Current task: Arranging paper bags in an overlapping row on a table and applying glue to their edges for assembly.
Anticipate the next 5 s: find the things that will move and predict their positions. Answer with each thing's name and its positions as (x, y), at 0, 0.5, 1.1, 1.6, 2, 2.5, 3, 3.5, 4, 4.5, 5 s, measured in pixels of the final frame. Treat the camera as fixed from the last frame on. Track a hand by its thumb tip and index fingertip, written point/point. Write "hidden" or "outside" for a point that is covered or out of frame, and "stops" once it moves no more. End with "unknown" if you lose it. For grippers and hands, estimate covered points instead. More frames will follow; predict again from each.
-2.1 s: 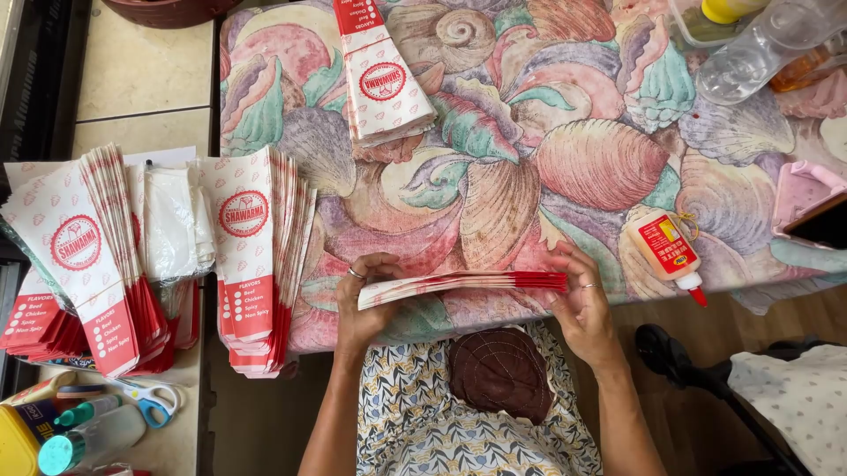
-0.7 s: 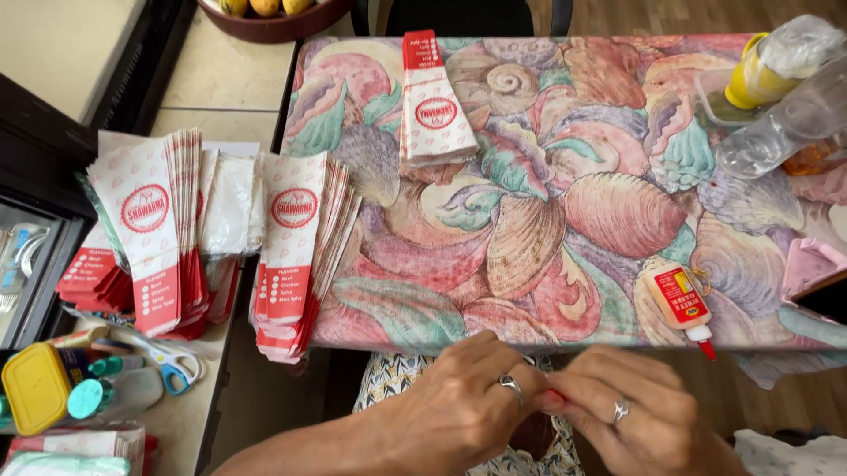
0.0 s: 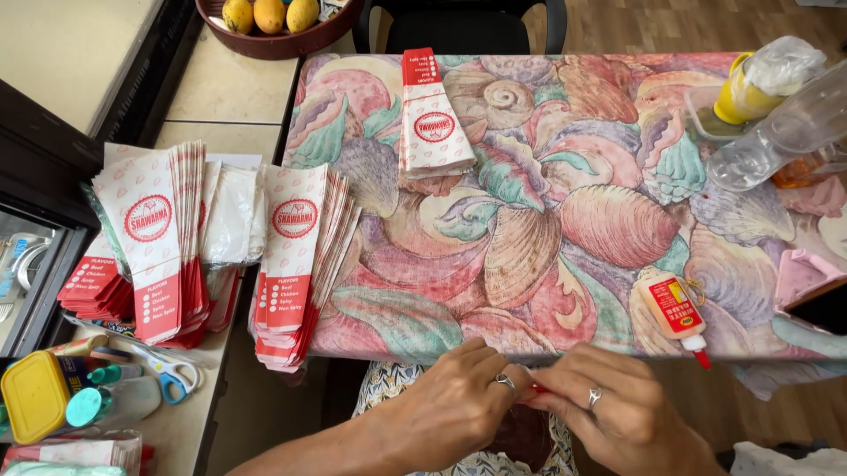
bundle of red and white paper bags: (532, 390) (538, 397) (525, 378) (516, 348) (705, 186) (671, 208) stops
red and white shawarma paper bag: hidden hidden hidden hidden hidden (376, 242) (474, 255) (524, 253) (534, 252) stops
red and white shawarma paper bag: hidden hidden hidden hidden hidden (349, 246) (400, 257) stops
left hand: (512, 384)/(518, 387) (525, 379)/(532, 377) (522, 416)/(516, 346) (413, 322)/(434, 307) (315, 286)/(276, 262) (356, 333)/(380, 272) (449, 321)/(456, 292) (485, 340)/(499, 330) (526, 347)/(525, 341) (531, 341)/(527, 330) (473, 333)/(488, 325)
right hand: (528, 398)/(532, 378) (545, 393)/(547, 387) (558, 383)/(543, 354) (604, 350)/(595, 327) (736, 249)/(737, 241) (651, 269)/(674, 249) (458, 353)/(460, 319) (530, 353)/(528, 329) (538, 346)/(538, 342) (538, 338)/(543, 334) (524, 343)/(524, 318)

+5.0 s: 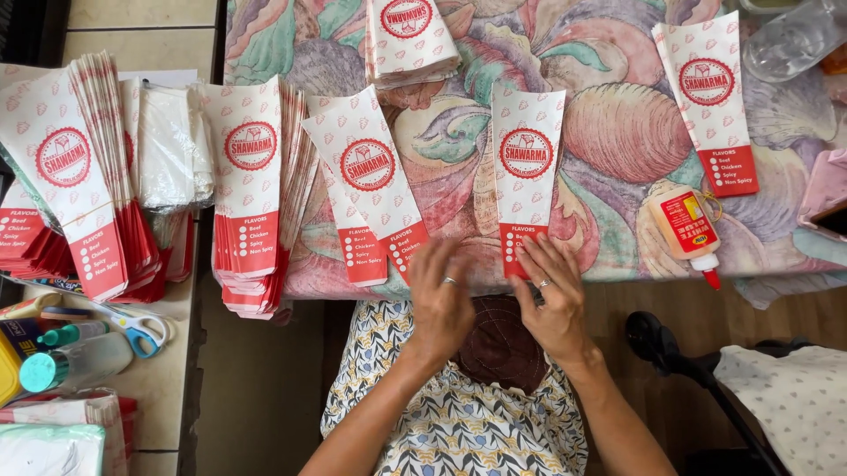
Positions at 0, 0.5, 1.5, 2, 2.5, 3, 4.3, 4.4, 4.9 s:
red and white shawarma paper bag: (527, 178) (614, 178) (616, 167) stops
red and white shawarma paper bag: (377, 189) (462, 180) (476, 178) (564, 191) (577, 186) (671, 207) (538, 175) (537, 176) (545, 175)
red and white shawarma paper bag: hidden hidden hidden (486, 206) (497, 149) hidden (455, 179) stops
red and white shawarma paper bag: hidden hidden hidden (404, 219) (440, 170) (444, 191) (393, 174) stops
left hand: (458, 269)/(474, 259) (469, 282)/(506, 241) (430, 236)/(424, 205) (431, 234)/(436, 251) (437, 217)/(451, 181) (447, 214)/(431, 232) (538, 288)/(546, 278) (543, 286)/(549, 275) (537, 276)/(538, 272)
right hand: (515, 275)/(516, 249) (606, 270)/(608, 244) (541, 237)/(538, 226) (657, 196)/(680, 165) (578, 184)/(577, 161) (723, 178)/(714, 166) (558, 259)/(550, 252) (545, 281)/(544, 261) (552, 274)/(552, 272)

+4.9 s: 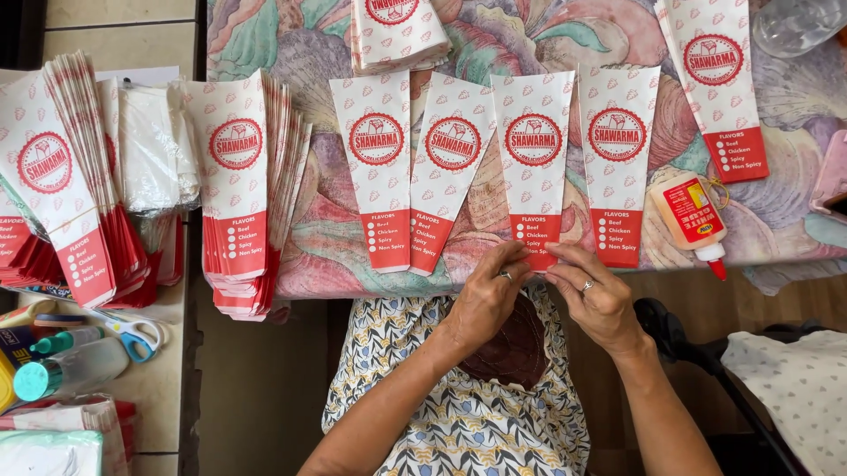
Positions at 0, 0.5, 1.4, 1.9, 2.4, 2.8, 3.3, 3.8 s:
red and white shawarma paper bag: (535, 167) (535, 168) (565, 167) stops
red and white shawarma paper bag: (445, 171) (445, 171) (445, 171) (445, 171) (491, 176) (488, 177) stops
left hand: (530, 272)/(530, 267) (527, 264)/(533, 261) (560, 269)/(576, 246) (512, 259)/(528, 235) (474, 262)/(482, 218) (472, 289)/(478, 262) (483, 283)/(483, 268) (483, 277)/(483, 275)
right hand: (544, 269)/(544, 267) (546, 263)/(553, 260) (616, 264)/(620, 239) (623, 267)/(628, 243) (491, 275)/(482, 253) (490, 290)/(495, 259) (494, 286)/(492, 273) (496, 274)/(498, 274)

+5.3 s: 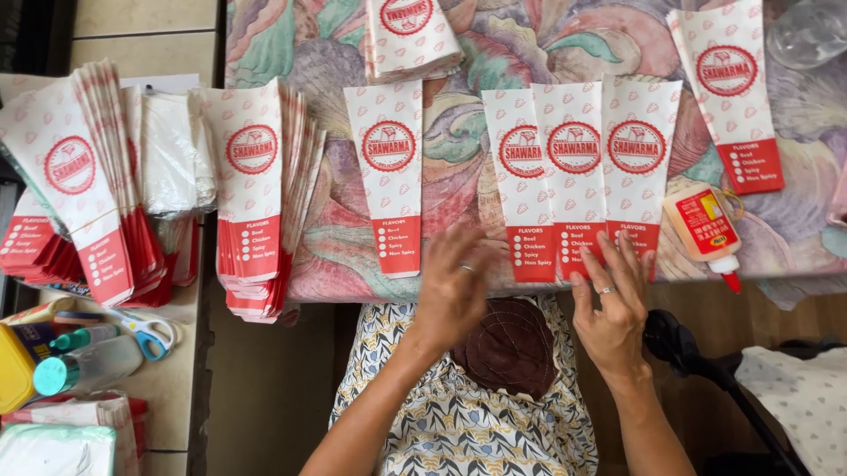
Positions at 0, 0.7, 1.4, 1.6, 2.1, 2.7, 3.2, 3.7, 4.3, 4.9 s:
red and white shawarma paper bag: (390, 175) (485, 177) (477, 178) (478, 178) (472, 180) stops
red and white shawarma paper bag: (251, 176) (251, 176) (251, 176) (251, 176) (251, 176) (273, 182) (410, 169) (427, 178) (422, 180) (420, 180)
left hand: (478, 268)/(501, 252) (492, 260)/(493, 234) (483, 284)/(480, 278) (484, 278)/(482, 275) (443, 264)/(460, 261) (255, 240)/(260, 242) (466, 274)/(434, 230) (448, 269)/(442, 245) (428, 286)/(430, 277) (433, 272)/(428, 266)
right hand: (573, 273)/(582, 246) (530, 275)/(536, 247) (493, 287)/(493, 279) (493, 277)/(496, 275) (494, 278)/(490, 272) (494, 280)/(489, 271) (494, 280)/(486, 264) (496, 278)/(483, 261) (445, 285)/(444, 278) (440, 273)/(445, 270)

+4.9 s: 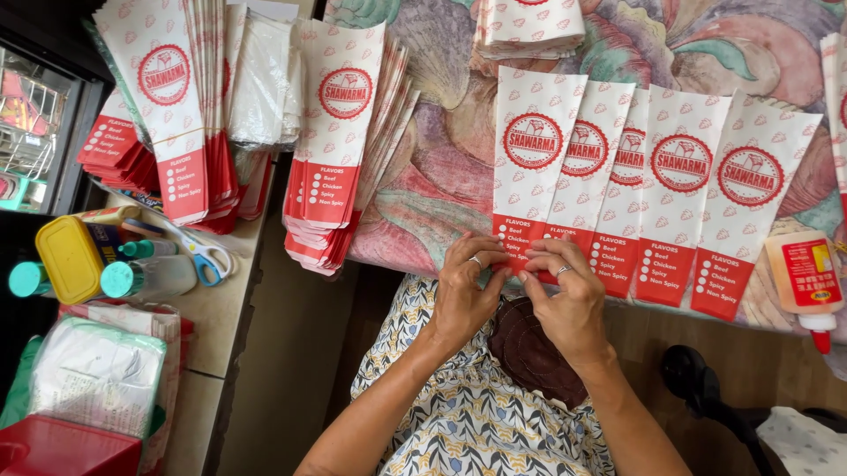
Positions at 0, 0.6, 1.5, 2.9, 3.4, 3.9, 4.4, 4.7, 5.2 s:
red and white shawarma paper bag: (339, 122) (332, 130) (470, 169) (482, 168) (485, 166) stops
red and white shawarma paper bag: hidden hidden (326, 122) (326, 122) (326, 122) (332, 128) (419, 141) (429, 159) (430, 160)
left hand: (510, 267)/(508, 260) (330, 208)/(325, 180) (490, 253)/(488, 231) (460, 258)/(460, 258) (459, 265)/(461, 252) (327, 202)/(323, 178) (407, 222)/(413, 202) (432, 234)/(428, 215) (431, 259)/(423, 227)
right hand: (519, 270)/(527, 268) (528, 280)/(526, 271) (527, 277)/(524, 266) (475, 268)/(480, 267) (477, 271)/(477, 268) (478, 275)/(476, 270) (476, 273)/(470, 262) (472, 275)/(463, 264) (448, 267)/(438, 252)

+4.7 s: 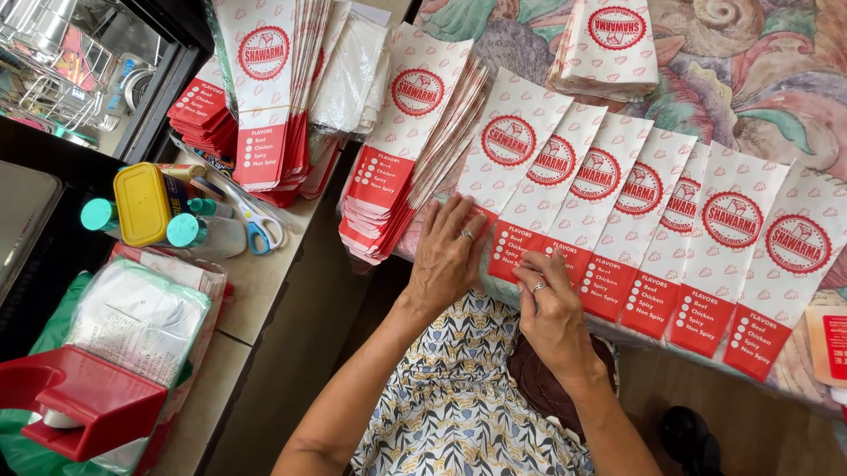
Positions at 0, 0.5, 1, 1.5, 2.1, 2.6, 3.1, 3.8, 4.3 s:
red and white shawarma paper bag: (495, 167) (499, 166) (498, 168) (499, 170) (521, 172) stops
white glue bottle with red nozzle: (831, 346) (831, 346) (831, 346) (831, 346) (831, 346) (839, 336) outside (844, 408) outside
left hand: (487, 237)/(485, 218) (485, 259)/(483, 227) (458, 261)/(462, 251) (461, 249)/(463, 243) (481, 254)/(500, 239) (729, 341)/(741, 330) (760, 349)/(769, 337) (715, 362)/(765, 336) (731, 380)/(765, 338)
right hand: (518, 282)/(512, 270) (499, 270)/(492, 253) (469, 269)/(474, 261) (471, 256)/(477, 258) (520, 267)/(520, 250) (824, 357)/outside outside (831, 403)/outside outside

